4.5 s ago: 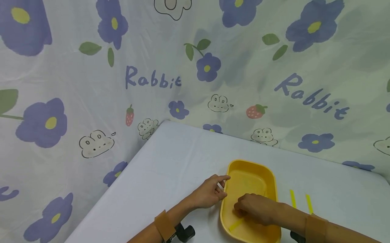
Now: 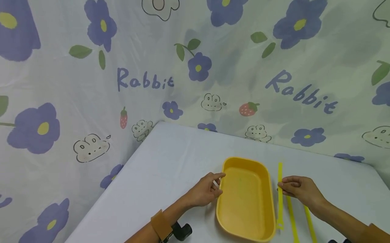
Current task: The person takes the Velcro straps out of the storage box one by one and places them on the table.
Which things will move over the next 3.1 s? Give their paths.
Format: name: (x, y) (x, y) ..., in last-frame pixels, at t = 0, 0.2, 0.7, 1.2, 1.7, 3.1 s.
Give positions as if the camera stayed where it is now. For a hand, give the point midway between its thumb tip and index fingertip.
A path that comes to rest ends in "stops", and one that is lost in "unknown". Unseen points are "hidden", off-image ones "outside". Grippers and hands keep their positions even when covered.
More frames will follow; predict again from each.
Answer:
yellow Velcro strap: (280, 196) (280, 199) (277, 209) (277, 213) stops
right hand: (275, 186) (275, 189) (272, 199) (272, 202) stops

